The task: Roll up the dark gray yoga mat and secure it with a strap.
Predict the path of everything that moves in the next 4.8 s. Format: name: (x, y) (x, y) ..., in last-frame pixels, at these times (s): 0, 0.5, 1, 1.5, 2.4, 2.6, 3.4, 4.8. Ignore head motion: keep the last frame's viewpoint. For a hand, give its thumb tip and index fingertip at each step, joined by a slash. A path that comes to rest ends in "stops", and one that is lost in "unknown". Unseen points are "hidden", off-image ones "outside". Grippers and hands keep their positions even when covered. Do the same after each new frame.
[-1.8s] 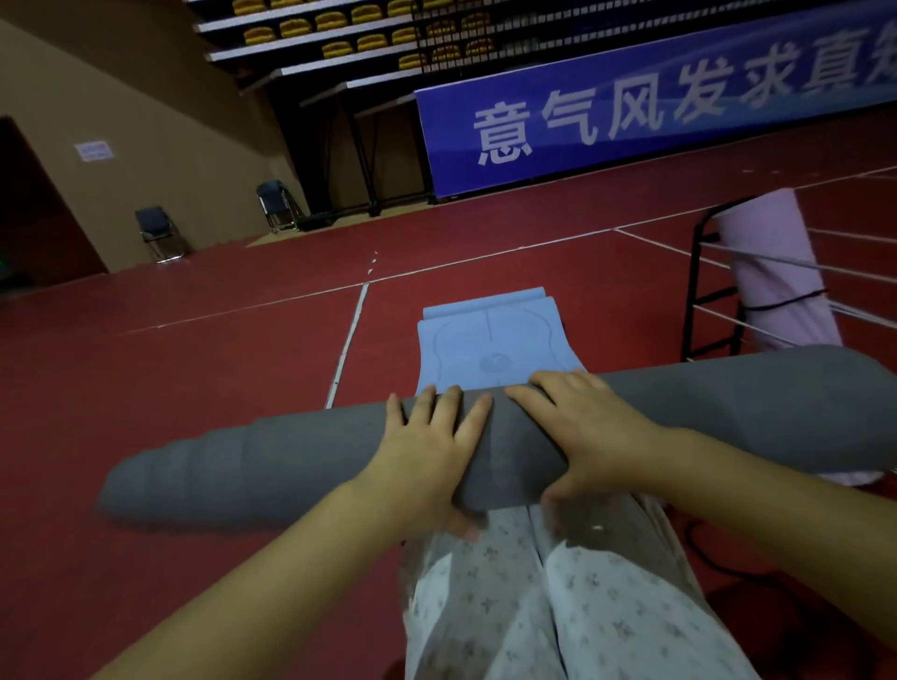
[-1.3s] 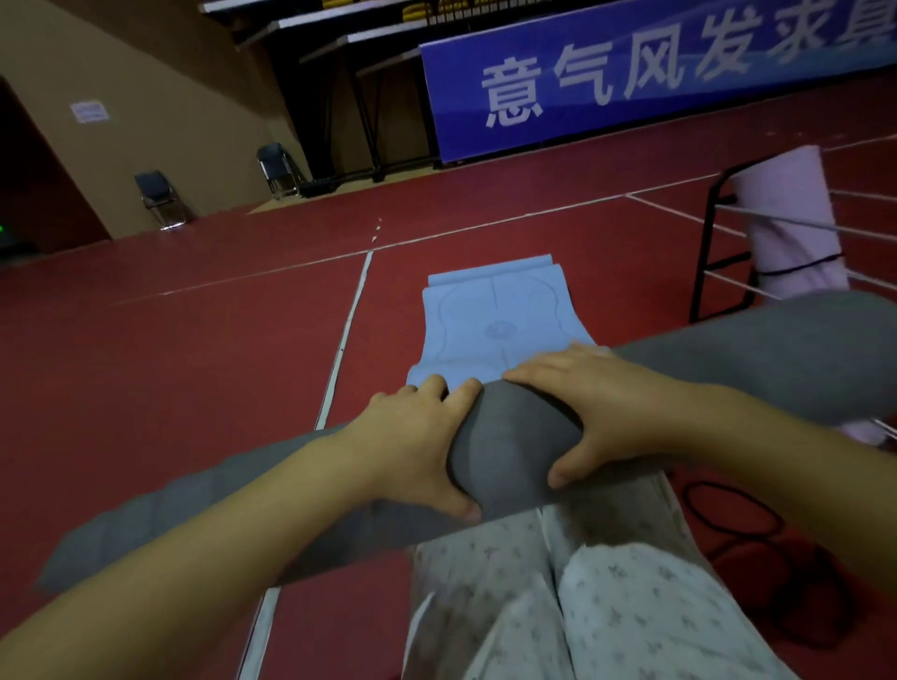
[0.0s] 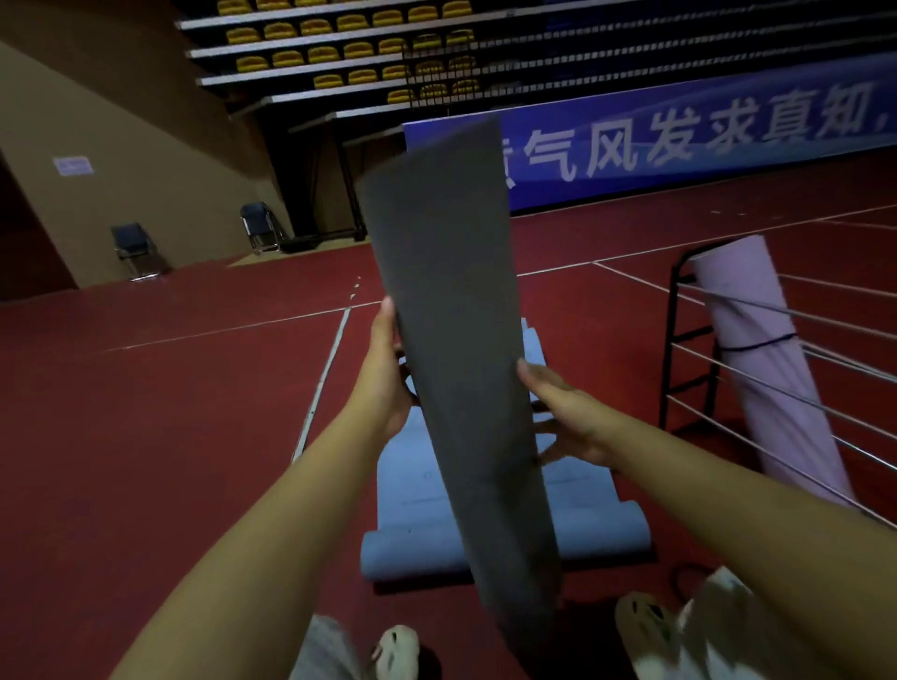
dark gray yoga mat: (469, 393) (475, 413) (493, 394) (485, 397) (508, 523) (507, 525) (505, 513) (586, 439)
black elastic loop strap: (690, 578) (690, 578) hidden hidden hidden hidden hidden (714, 590)
left hand: (402, 301)/(444, 316) (381, 237)/(436, 308) (391, 208)/(425, 277) (430, 236)/(454, 233) (483, 414)/(469, 351) (480, 423)/(469, 385) (481, 401)/(459, 394) (612, 500)/(611, 470)
right hand: (514, 361)/(505, 372) (531, 337)/(516, 365) (535, 159)/(509, 247) (521, 192)/(494, 192) (530, 392)/(511, 365) (517, 387)/(506, 381) (509, 410)/(515, 394) (679, 604)/(686, 600)

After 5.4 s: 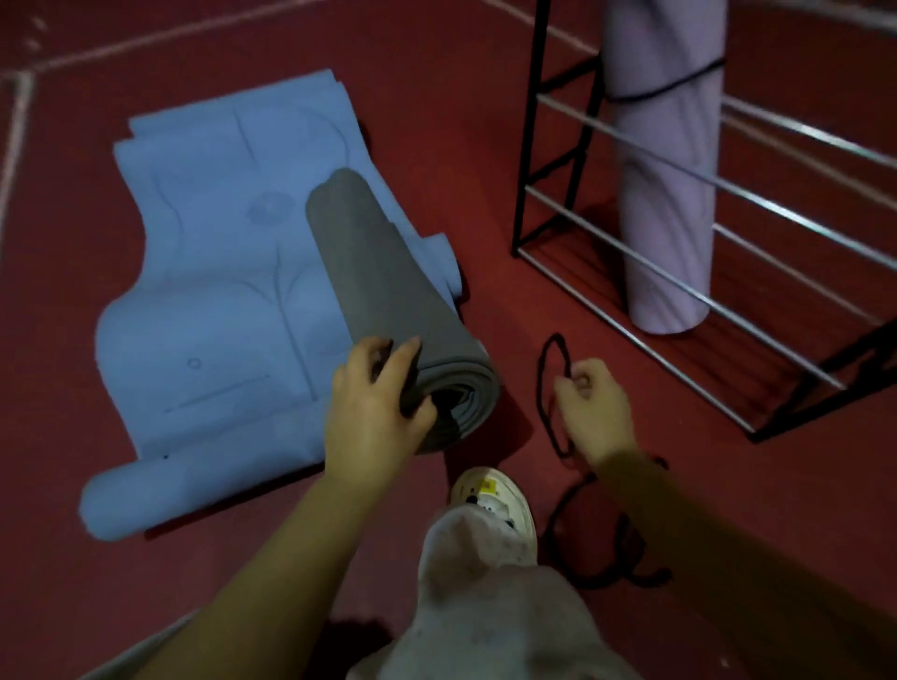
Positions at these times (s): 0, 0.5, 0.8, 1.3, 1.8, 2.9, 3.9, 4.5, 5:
dark gray yoga mat: (392, 301) (190, 160) hidden hidden hidden outside outside outside (56, 429)
black elastic loop strap: (555, 395) outside hidden hidden hidden hidden outside outside (169, 530)
left hand: (426, 401)/(413, 342) (99, 104)/(81, 91) unknown
right hand: (557, 380)/(564, 382) (249, 193)/(241, 163) unknown

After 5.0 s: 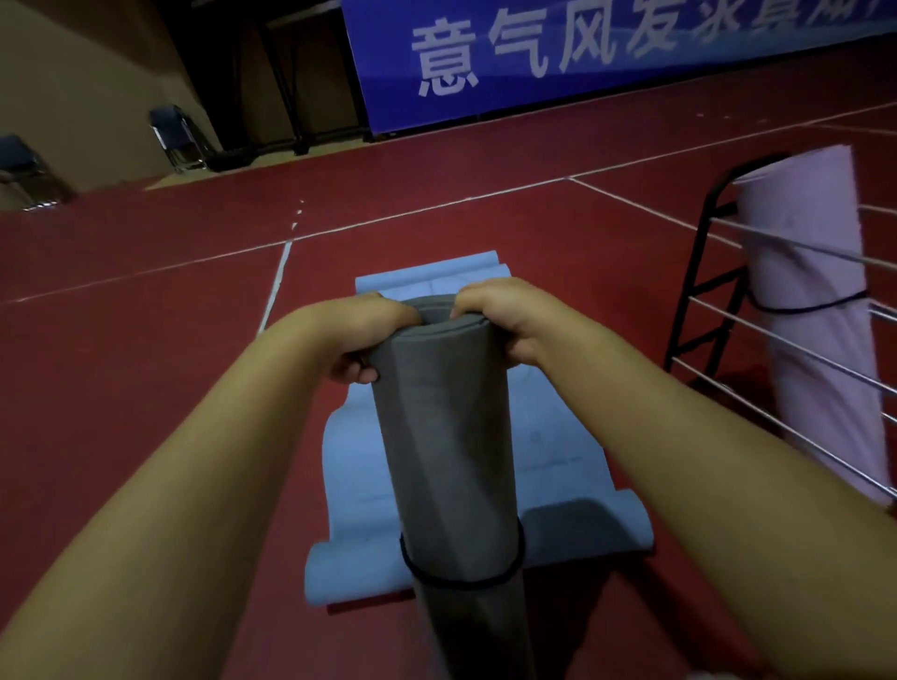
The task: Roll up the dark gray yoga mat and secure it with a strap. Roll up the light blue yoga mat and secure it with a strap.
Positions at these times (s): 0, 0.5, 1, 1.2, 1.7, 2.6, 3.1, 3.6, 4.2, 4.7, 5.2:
dark gray yoga mat: (455, 498) (485, 457) outside outside outside outside (894, 391) outside outside stops
black elastic loop strap: (464, 582) (473, 490) outside outside outside outside outside outside outside stops
light blue yoga mat: (533, 428) (533, 428) (533, 428) (533, 428) (533, 428) (533, 428) (533, 428) (533, 428) (533, 428) (443, 388) (447, 417)
left hand: (413, 323)/(405, 340) (490, 226)/(453, 230) outside unknown
right hand: (453, 323)/(454, 316) (475, 257)/(484, 259) outside unknown

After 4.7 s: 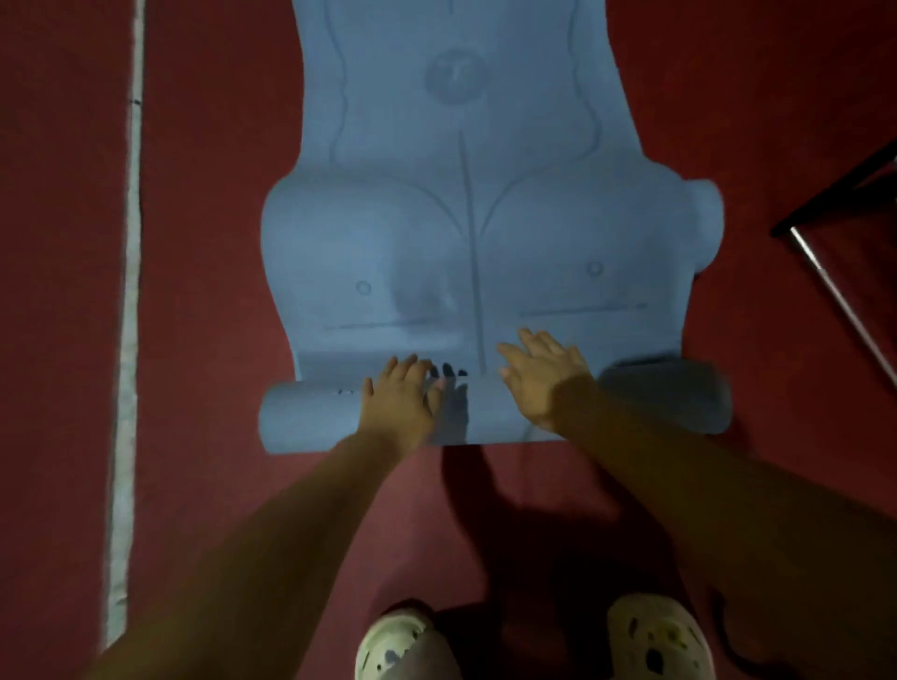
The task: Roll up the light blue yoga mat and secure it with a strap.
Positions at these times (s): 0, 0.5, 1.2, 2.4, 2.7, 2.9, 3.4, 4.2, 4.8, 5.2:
light blue yoga mat: (465, 182) (467, 205) (470, 195) (484, 330) (490, 332) (484, 333) (488, 382) (486, 362) (483, 350) (484, 339)
left hand: (435, 381)/(423, 356) (448, 517)/(438, 467) unknown
right hand: (504, 364)/(502, 337) (520, 525)/(521, 473) unknown

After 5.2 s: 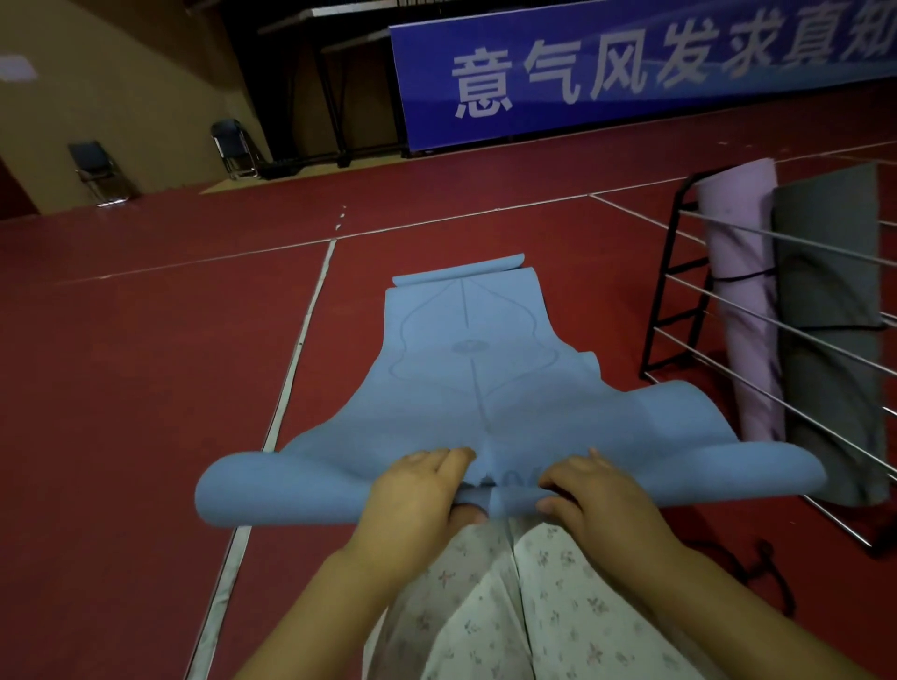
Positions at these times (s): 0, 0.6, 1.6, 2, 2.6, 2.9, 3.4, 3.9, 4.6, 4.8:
light blue yoga mat: (475, 379) (476, 379) (474, 372) (473, 369) (475, 362) (475, 363) (473, 358) (470, 358) (483, 409) (479, 401)
left hand: (487, 519)/(470, 474) (464, 511)/(458, 503) (463, 453)/(443, 451) (452, 510)/(449, 479) (467, 486)/(455, 433) (459, 484)/(453, 437) (451, 442)/(436, 422) (456, 466)/(442, 432) (463, 555)/(441, 529) (458, 511)/(445, 486)
right hand: (537, 490)/(537, 486) (551, 514)/(552, 493) (537, 439)/(544, 440) (565, 538)/(575, 495) (573, 465)/(563, 447) (559, 500)/(564, 447) (551, 441)/(563, 423) (542, 462)/(549, 416) (582, 545)/(594, 517) (582, 516)/(594, 499)

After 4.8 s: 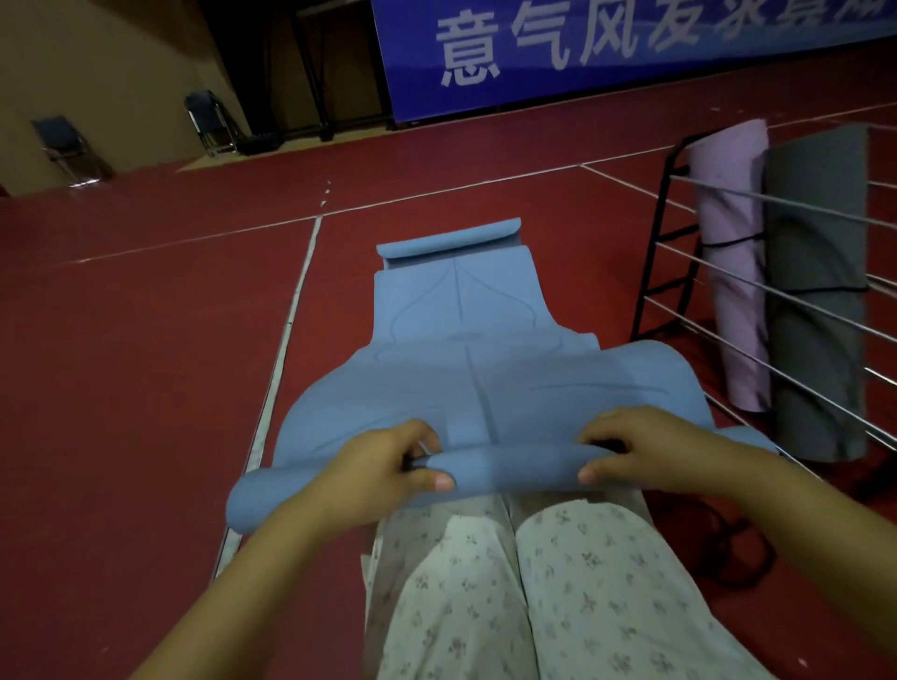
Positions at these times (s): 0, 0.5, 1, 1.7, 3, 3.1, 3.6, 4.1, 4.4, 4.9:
light blue yoga mat: (469, 367) (467, 360) (470, 359) (467, 348) (466, 336) stops
left hand: (451, 474)/(438, 451) (454, 451)/(432, 443) (460, 436)/(463, 447) (464, 448)/(462, 419) (452, 387)/(446, 375) (457, 386)/(454, 386) (460, 418)/(460, 384) (467, 403)/(448, 379) (465, 423)/(455, 383) (457, 408)/(445, 362)
right hand: (572, 474)/(583, 459) (559, 455)/(575, 433) (569, 484)/(564, 468) (537, 448)/(536, 409) (532, 387)/(527, 385) (531, 388)/(527, 388) (541, 400)/(543, 402) (521, 406)/(523, 373) (520, 392)/(521, 373) (529, 402)/(516, 343)

